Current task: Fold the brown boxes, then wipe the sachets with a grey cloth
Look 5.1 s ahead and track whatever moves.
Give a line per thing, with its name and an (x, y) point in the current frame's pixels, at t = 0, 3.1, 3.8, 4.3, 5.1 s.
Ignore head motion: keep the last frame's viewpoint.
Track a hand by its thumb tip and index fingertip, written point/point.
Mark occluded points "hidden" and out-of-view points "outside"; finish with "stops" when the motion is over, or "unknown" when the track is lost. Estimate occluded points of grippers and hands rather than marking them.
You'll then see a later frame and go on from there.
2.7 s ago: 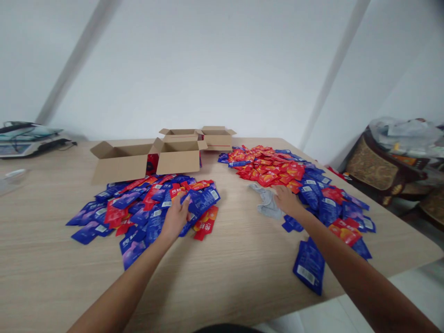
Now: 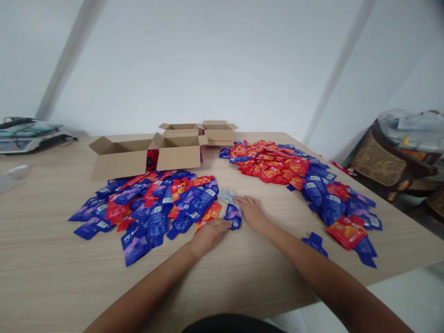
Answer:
grey cloth: (229, 198) (284, 206) (286, 197) (223, 202) (234, 207)
red sachet: hidden (268, 176) (247, 220) (249, 210) (229, 223)
right hand: (244, 210)/(233, 203) (275, 177)/(269, 171) (266, 204)/(263, 193) (236, 215)/(229, 204) (244, 214)/(236, 205)

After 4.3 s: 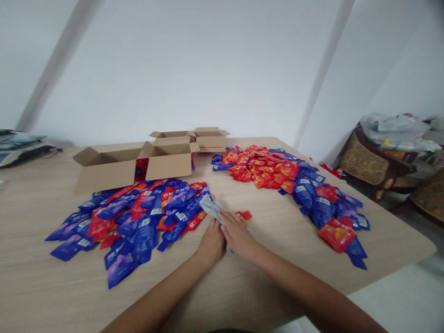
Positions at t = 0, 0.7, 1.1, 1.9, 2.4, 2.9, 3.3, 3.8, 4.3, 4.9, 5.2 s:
grey cloth: (214, 210) (225, 215) (246, 205) (260, 206) (269, 204) (253, 216) (252, 210) (239, 208) (256, 215) (265, 207) (265, 207)
red sachet: (241, 217) (220, 233) (220, 220) (167, 200) (167, 200) (167, 200) (167, 200) (167, 200) (167, 200) (167, 200) hidden
red sachet: hidden hidden hidden (243, 180) (241, 218) (237, 227) (236, 223) (231, 228) (229, 226) (194, 220) (177, 223)
blue sachet: hidden hidden hidden (219, 205) (222, 204) (222, 204) (222, 204) (222, 204) (222, 204) (207, 201) (192, 200)
pile of blue and red sachets: (132, 220) (132, 220) (132, 220) (132, 220) (132, 220) (132, 220) (132, 220) (132, 220) (132, 220) (127, 221) (123, 218)
left hand: (228, 237)/(231, 226) (225, 225)/(224, 227) (217, 220)/(215, 222) (217, 214)/(219, 217) (242, 237)/(241, 220) (237, 238)/(239, 227) (235, 240)/(238, 227) (223, 220)/(224, 221) (221, 220)/(219, 220) (187, 213)/(190, 202) (167, 215)/(173, 204)
right hand: (228, 224)/(220, 212) (235, 222)/(227, 213) (248, 214)/(241, 205) (242, 182)/(242, 184) (260, 211)/(253, 201) (241, 219)/(235, 215) (243, 218)/(237, 214) (242, 213)/(241, 213) (246, 218)/(242, 214) (199, 211)/(203, 197) (177, 215)/(184, 198)

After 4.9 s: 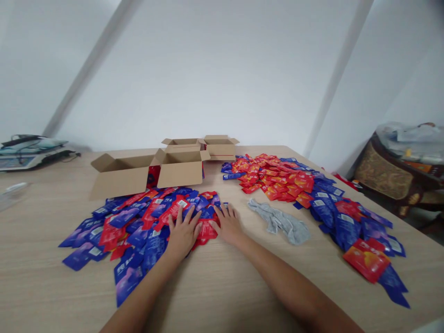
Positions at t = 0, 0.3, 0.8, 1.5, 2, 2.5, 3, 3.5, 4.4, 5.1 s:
grey cloth: (281, 222) (281, 222) (281, 222) (277, 195) (286, 216) (276, 241) (276, 239) (271, 233) (271, 238) (282, 234)
red sachet: (206, 231) (189, 234) (167, 233) hidden hidden hidden hidden hidden hidden hidden
blue sachet: (219, 212) (204, 210) (199, 218) stops
pile of blue and red sachets: (142, 231) (138, 227) (131, 234) (135, 230) stops
blue sachet: (232, 176) (232, 176) (232, 176) (234, 172) (260, 195) (260, 238) (253, 225) (263, 249) (254, 247) (258, 244)
left hand: (200, 224)/(202, 212) (179, 225)/(185, 213) (166, 221)/(172, 206) (240, 177)/(235, 170) (259, 204)/(258, 192) (249, 244)/(254, 239) (260, 254)/(265, 251) (259, 262)/(265, 263) (251, 247)/(254, 234) (250, 243)/(250, 238)
right hand: (211, 223)/(215, 207) (189, 226)/(196, 208) (207, 221)/(204, 207) (266, 195)/(269, 185) (274, 213)/(272, 202) (272, 235)/(268, 228) (265, 229)/(263, 228) (265, 232)/(259, 231) (259, 233)/(255, 229) (270, 232)/(265, 228)

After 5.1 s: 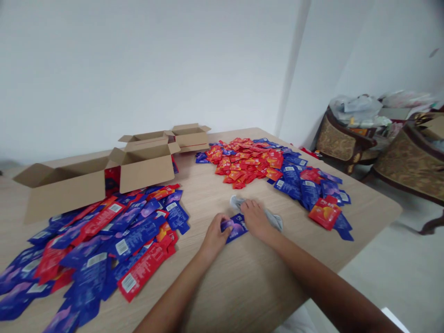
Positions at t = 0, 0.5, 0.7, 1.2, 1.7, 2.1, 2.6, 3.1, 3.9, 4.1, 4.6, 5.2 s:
grey cloth: (258, 212) (279, 204) (279, 204) (265, 201) (231, 220) (256, 200) (246, 210) (237, 216) (274, 201) (274, 201) (267, 198) (235, 222)
blue sachet: (234, 228) (189, 209) (177, 207) (187, 213) (187, 213) (187, 213) (187, 213) (187, 213) hidden hidden hidden hidden
red sachet: hidden (240, 182) (234, 192) (228, 217) (231, 212) (222, 217) (225, 222) (222, 228) (181, 206) (176, 205) (188, 213) (188, 213)
red sachet: hidden hidden hidden hidden hidden hidden hidden hidden (231, 182) (228, 200) (232, 219) (234, 217)
left hand: (229, 228)/(229, 223) (200, 218)/(202, 207) (198, 215)/(199, 203) (227, 229)/(229, 213) (223, 229)/(219, 206) (217, 220)/(219, 212) (218, 228)/(225, 220) (221, 226)/(222, 208) (179, 216)/(184, 205) (190, 216)/(195, 204) (229, 232)/(227, 216) (225, 233)/(225, 221)
right hand: (247, 213)/(244, 210) (239, 195)/(238, 185) (230, 212)/(233, 199) (258, 206)/(252, 202) (223, 222)/(218, 220) (251, 200)/(247, 197) (232, 218)/(228, 216) (230, 221)/(225, 217) (232, 192)/(228, 183) (223, 217)/(223, 208) (262, 201)/(257, 197) (229, 223)/(223, 222)

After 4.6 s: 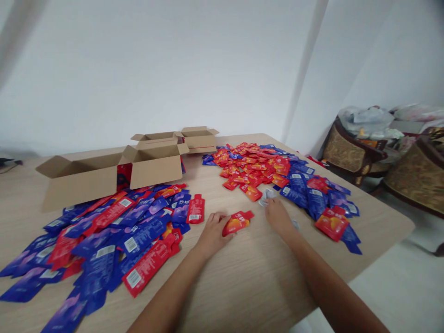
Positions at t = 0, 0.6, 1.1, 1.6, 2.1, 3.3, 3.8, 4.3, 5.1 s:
grey cloth: (274, 203) (241, 225) (242, 214) (243, 224) (292, 210) (246, 208) (260, 205) (233, 212) (278, 202)
red sachet: (237, 222) (240, 220) (229, 227) (231, 224) (190, 204) stops
red sachet: (251, 191) (251, 191) (251, 191) (251, 191) (252, 193) (233, 224) (238, 222) (231, 222) (198, 201)
left hand: (234, 235)/(232, 219) (230, 235)/(230, 224) (223, 220)/(222, 216) (222, 227)/(223, 219) (190, 205)/(188, 196) (231, 232)/(226, 222) (230, 232)/(228, 218) (223, 221)/(223, 226) (196, 207)/(197, 198)
right hand: (268, 207)/(263, 202) (235, 226)/(228, 225) (239, 220)/(234, 215) (238, 228)/(232, 221) (260, 202)/(261, 193) (239, 226)/(230, 215) (261, 214)/(251, 204) (237, 233)/(226, 217) (236, 197)/(234, 187)

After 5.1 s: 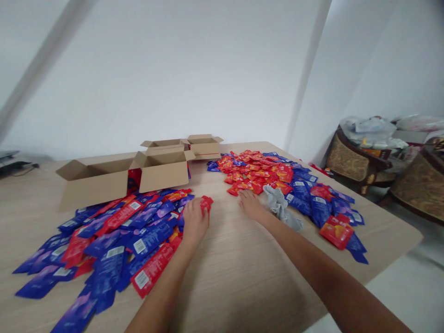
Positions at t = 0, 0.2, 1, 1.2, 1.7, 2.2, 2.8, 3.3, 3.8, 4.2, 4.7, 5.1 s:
grey cloth: (281, 206) (281, 206) (255, 213) (254, 205) (231, 213) (249, 218) (230, 220) (286, 211) (281, 212) (268, 207) (238, 218) (267, 206)
red sachet: (238, 191) (236, 192) (239, 218) (241, 220) (244, 213) (240, 225) (228, 237) (189, 208) hidden hidden hidden hidden
red sachet: hidden hidden (246, 199) (242, 199) (238, 192) (238, 192) (238, 192) (238, 192) (232, 214) (233, 219) (242, 217) (231, 218)
left hand: (202, 211)/(204, 201) (214, 219)/(219, 209) (239, 237)/(241, 226) (238, 239)/(242, 230) (235, 239)/(241, 229) (237, 234)/(238, 223) (226, 228)/(230, 230) (195, 206)/(195, 202) (224, 229)/(228, 212) (227, 229)/(227, 219) (227, 232)/(232, 225) (223, 223)/(226, 221)
right hand: (240, 202)/(239, 192) (236, 198)/(234, 191) (259, 225)/(248, 215) (251, 217)/(239, 208) (238, 222)/(226, 215) (254, 220)/(245, 211) (240, 242)/(228, 224) (259, 204)/(257, 195) (240, 225)/(234, 212) (267, 213)/(260, 206) (240, 234)/(230, 219) (269, 213)/(259, 204)

